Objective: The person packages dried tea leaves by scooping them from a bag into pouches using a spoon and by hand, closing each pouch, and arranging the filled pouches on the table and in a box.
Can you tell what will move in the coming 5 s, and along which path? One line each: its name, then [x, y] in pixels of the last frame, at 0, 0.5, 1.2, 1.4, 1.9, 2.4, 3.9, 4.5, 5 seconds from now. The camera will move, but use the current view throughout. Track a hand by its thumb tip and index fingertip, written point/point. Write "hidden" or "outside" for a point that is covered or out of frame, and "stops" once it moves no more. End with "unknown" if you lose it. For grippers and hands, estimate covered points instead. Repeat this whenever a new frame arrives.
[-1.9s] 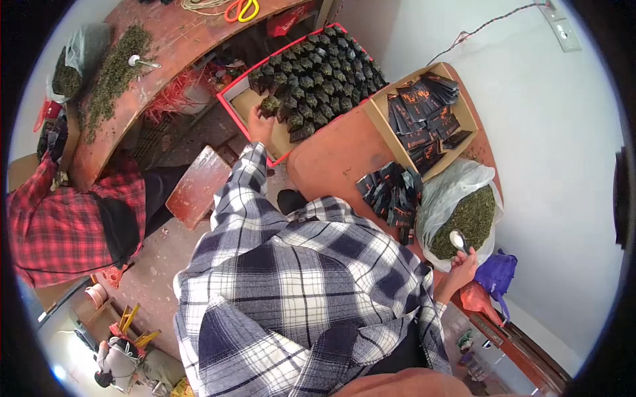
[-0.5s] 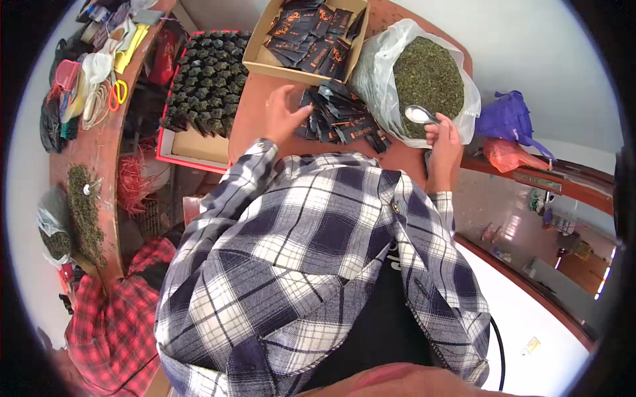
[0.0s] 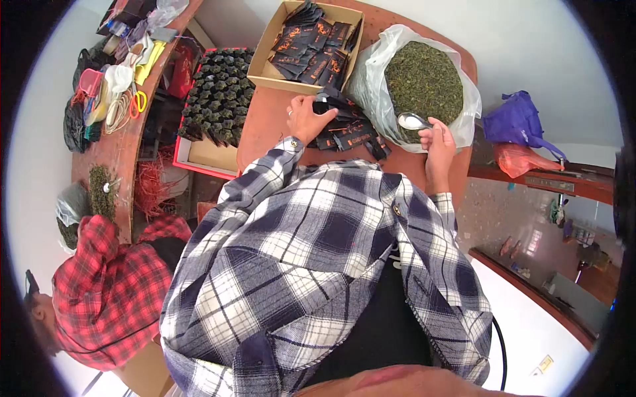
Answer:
metal spoon: [414, 122] [413, 121] [407, 105] [392, 105] [386, 119] [364, 118] [375, 118] [379, 113] [397, 105]
black tea pouch: [322, 105] [326, 105] [341, 107] [353, 111] [369, 116] [343, 120] [357, 121] [361, 110] [354, 101]
left hand: [334, 114]/[313, 98] [340, 114]/[314, 101] [347, 118]/[337, 89] [358, 122]/[354, 94] [371, 128]/[372, 102] [340, 135]/[347, 107] [342, 129]/[354, 108] [350, 119]/[357, 97] [346, 112]/[349, 91]
right hand: [437, 124]/[429, 119] [436, 125]/[429, 119] [437, 111]/[427, 104] [416, 112]/[408, 104] [403, 114]/[392, 111] [387, 113]/[376, 110] [385, 113]/[374, 113] [399, 112]/[387, 109] [420, 109]/[410, 104]

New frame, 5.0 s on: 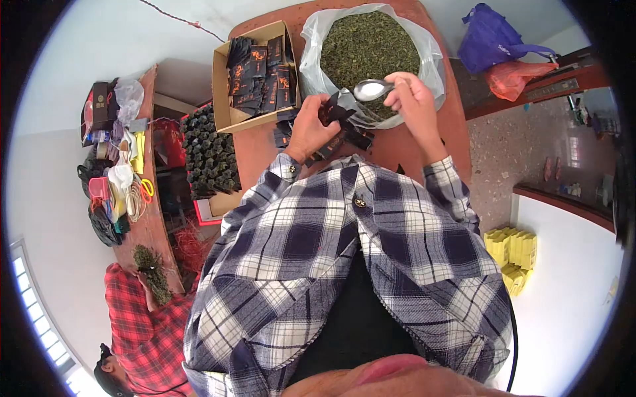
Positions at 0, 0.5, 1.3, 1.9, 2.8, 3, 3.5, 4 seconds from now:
metal spoon: [375, 89] [369, 86] [361, 82] [358, 86] [355, 91] [358, 91] [363, 90] [362, 98]
black tea pouch: [337, 108] [340, 96] [338, 96] [329, 101] [336, 99] [333, 100] [326, 105] [325, 106]
left hand: [335, 123]/[327, 101] [336, 110]/[328, 88] [336, 111]/[326, 89] [327, 115]/[317, 94] [335, 115]/[325, 93] [335, 117]/[325, 94] [325, 120]/[318, 100] [325, 120]/[315, 100]
right hand: [398, 81]/[387, 81] [379, 86]/[376, 83] [374, 78]/[365, 77] [373, 94]/[372, 97] [367, 82]/[359, 82] [349, 94]/[345, 92] [374, 86]/[369, 83] [377, 91]/[368, 90]

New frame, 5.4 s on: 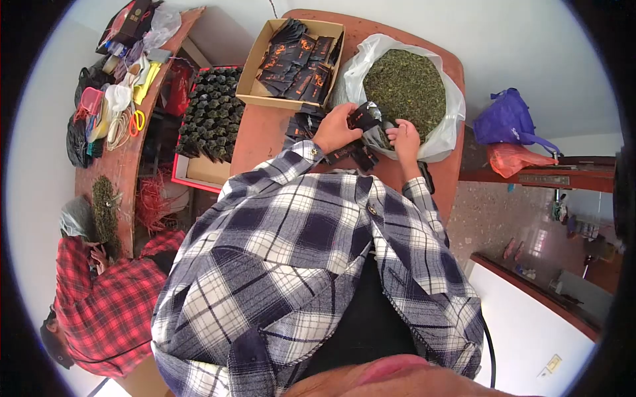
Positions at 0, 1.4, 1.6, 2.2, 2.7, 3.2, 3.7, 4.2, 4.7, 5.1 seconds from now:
metal spoon: [389, 126] hidden [378, 100] [383, 119] [372, 129] [389, 130] [391, 128] [390, 133] [391, 130] [376, 116]
black tea pouch: [363, 117] [356, 116] [318, 115] [200, 172] [220, 169] [232, 165] [220, 150] hidden hidden hidden
black tea pouch: hidden hidden hidden hidden hidden hidden hidden [312, 112] [316, 109] [344, 119]
left hand: [359, 130]/[355, 110] [354, 130]/[352, 107] [323, 128]/[319, 103] [211, 178]/[198, 172] [229, 174]/[215, 165] [237, 173]/[222, 161] [249, 150]/[237, 140] [323, 116]/[301, 112] [326, 115]/[308, 106] [354, 129]/[345, 105]
right hand: [401, 124]/[396, 120] [381, 122]/[376, 110] [402, 110]/[396, 100] [406, 119]/[401, 113] [392, 125]/[388, 121] [411, 128]/[404, 123] [412, 128]/[406, 124] [410, 134]/[403, 129] [412, 132]/[406, 126] [396, 124]/[389, 117]

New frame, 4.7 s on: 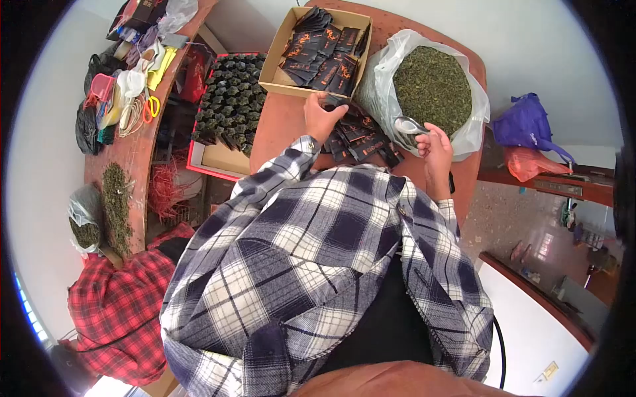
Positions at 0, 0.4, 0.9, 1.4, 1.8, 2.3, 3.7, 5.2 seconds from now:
metal spoon: [410, 127] [395, 116] [392, 127] [401, 127] [401, 128] [432, 110] hidden [428, 114]
black tea pouch: [334, 101] [362, 114] [383, 127] [386, 125] [384, 126] [377, 116] [395, 111] [395, 113]
left hand: [344, 109]/[326, 98] [373, 125]/[364, 100] [380, 137]/[385, 113] [375, 134]/[384, 114] [373, 134]/[378, 115] [370, 127]/[371, 108] [387, 123]/[389, 99] [387, 126]/[388, 100]
right hand: [433, 131]/[426, 124] [416, 126]/[410, 117] [403, 126]/[397, 123] [412, 127]/[402, 123] [419, 129]/[409, 125] [450, 117]/[443, 111] [419, 119]/[416, 113] [446, 116]/[436, 111]

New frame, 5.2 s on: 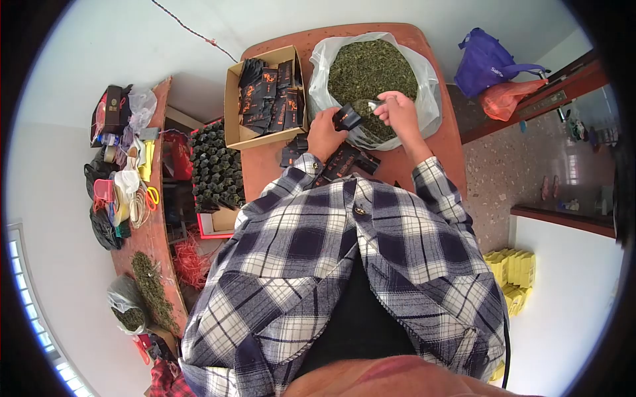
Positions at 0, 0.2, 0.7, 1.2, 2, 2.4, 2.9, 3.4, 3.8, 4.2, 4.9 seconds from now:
metal spoon: [374, 104] [375, 102] [377, 97] [379, 110] [370, 103] [364, 99] [365, 104] [374, 113] [373, 115] [386, 113] [371, 121]
black tea pouch: [347, 118] [347, 117] [343, 121] [343, 121] [338, 120] [282, 145] [218, 227] [206, 215] [207, 213] [203, 208] hidden
left hand: [346, 133]/[336, 110] [345, 132]/[338, 110] [342, 136]/[334, 116] [342, 135]/[334, 116] [341, 134]/[330, 113] [288, 157]/[274, 138] [225, 227]/[213, 227] [212, 215]/[202, 217] [215, 214]/[202, 216] [215, 211]/[206, 210] [321, 152]/[321, 143]
right hand: [389, 97]/[379, 98] [366, 113]/[359, 110] [389, 93]/[383, 90] [393, 104]/[385, 103] [351, 123]/[346, 114] [387, 97]/[382, 92] [385, 97]/[381, 93] [392, 102]/[388, 100] [389, 105]/[385, 102] [405, 106]/[399, 103] [392, 116]/[384, 114]

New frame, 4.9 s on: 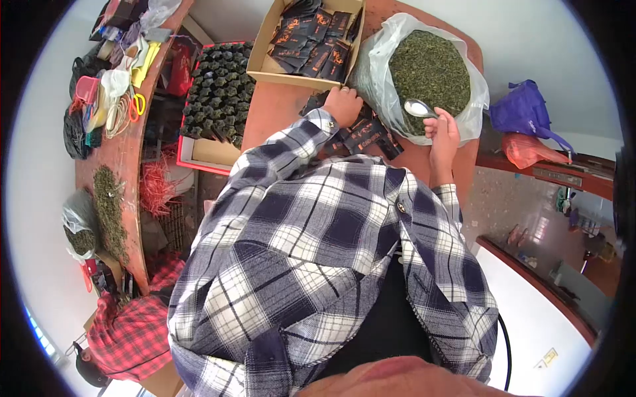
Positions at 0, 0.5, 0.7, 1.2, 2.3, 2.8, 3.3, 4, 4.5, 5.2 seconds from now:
metal spoon: [420, 109] [424, 107] [425, 103] [398, 112] [393, 124] [411, 122] [406, 124] [400, 123] [396, 124] [430, 112]
black tea pouch: hidden [360, 101] [353, 94] [349, 95] [356, 115] [376, 120] [388, 125] [378, 122] [377, 123] [371, 115]
left hand: [352, 112]/[354, 102] [353, 113]/[353, 96] [349, 103]/[346, 76] [351, 96]/[346, 75] [362, 128]/[361, 101] [360, 138]/[360, 94] [372, 133]/[381, 110] [373, 134]/[376, 108] [374, 134]/[378, 111] [369, 127]/[370, 104]
right hand: [442, 116]/[435, 109] [448, 114]/[440, 107] [449, 112]/[442, 105] [431, 109]/[418, 106] [413, 120]/[402, 118] [423, 118]/[412, 118] [418, 121]/[408, 119] [425, 119]/[414, 118] [421, 120]/[409, 119] [449, 112]/[442, 107]

